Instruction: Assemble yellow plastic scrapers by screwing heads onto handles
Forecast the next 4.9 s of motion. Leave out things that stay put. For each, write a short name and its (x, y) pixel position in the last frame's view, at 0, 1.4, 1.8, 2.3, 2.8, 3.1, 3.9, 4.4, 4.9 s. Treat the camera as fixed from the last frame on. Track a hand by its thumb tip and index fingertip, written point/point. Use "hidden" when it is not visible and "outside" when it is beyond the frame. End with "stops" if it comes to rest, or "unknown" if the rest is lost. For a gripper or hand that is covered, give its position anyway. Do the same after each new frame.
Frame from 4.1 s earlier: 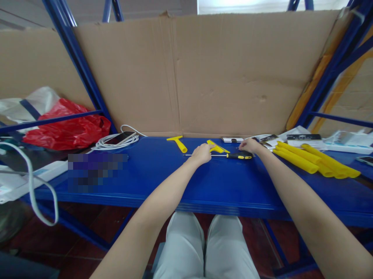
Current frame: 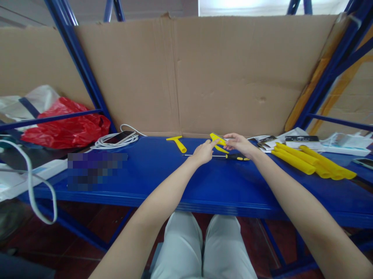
yellow T-shaped plastic scraper: (213, 143) (206, 156) (207, 156) (208, 156) (208, 156) (208, 156) (210, 154) (212, 155) (214, 157)
left hand: (211, 151)/(218, 140) (210, 155)/(211, 139) (211, 155)/(212, 139) (212, 156)/(212, 139) (213, 156)/(214, 139) (213, 155)/(214, 140) (216, 152)/(214, 137) (218, 154)/(217, 139) (221, 156)/(223, 140)
right hand: (225, 143)/(223, 138) (245, 149)/(242, 150) (244, 150)/(242, 151) (242, 150)/(241, 151) (240, 150)/(240, 151) (240, 151)/(241, 152) (246, 151)/(244, 153) (246, 151)/(245, 152) (223, 142)/(228, 143)

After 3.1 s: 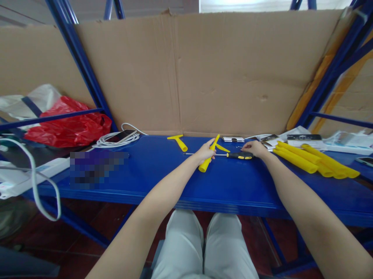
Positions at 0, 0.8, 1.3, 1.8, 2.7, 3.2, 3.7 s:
left hand: (214, 154)/(215, 138) (218, 151)/(215, 136) (219, 153)/(218, 137) (222, 155)/(224, 138) (224, 156)/(227, 139) (225, 154)/(227, 137) (221, 148)/(219, 134)
right hand: (241, 150)/(243, 151) (247, 150)/(245, 152) (247, 150)/(246, 151) (225, 141)/(229, 141) (226, 141)/(227, 137) (226, 138)/(224, 142) (231, 154)/(233, 151)

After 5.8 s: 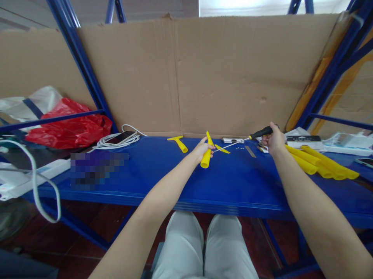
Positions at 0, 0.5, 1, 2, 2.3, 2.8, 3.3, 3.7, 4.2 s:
black and yellow screwdriver: (252, 136) (265, 133) (266, 133) (266, 133) (266, 131) (266, 131) (260, 131) (256, 131) (255, 132)
right hand: (268, 122)/(270, 129) (291, 125)/(288, 130) unknown

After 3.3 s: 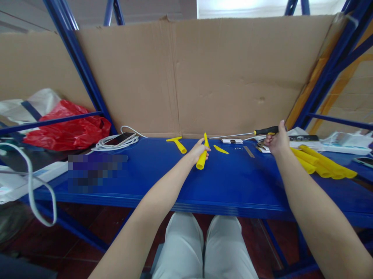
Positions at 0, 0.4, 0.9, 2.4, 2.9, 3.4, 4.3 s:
black and yellow screwdriver: (258, 131) (254, 131) (254, 132) (251, 130) (250, 131) (249, 129) hidden

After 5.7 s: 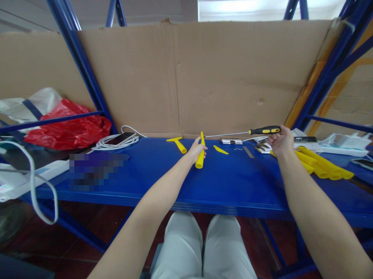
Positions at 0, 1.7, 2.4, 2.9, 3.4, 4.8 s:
right hand: (279, 123)/(281, 131) (277, 123)/(275, 134) (277, 126)/(277, 136) (278, 126)/(278, 134) (274, 125)/(274, 133) (275, 124)/(275, 133)

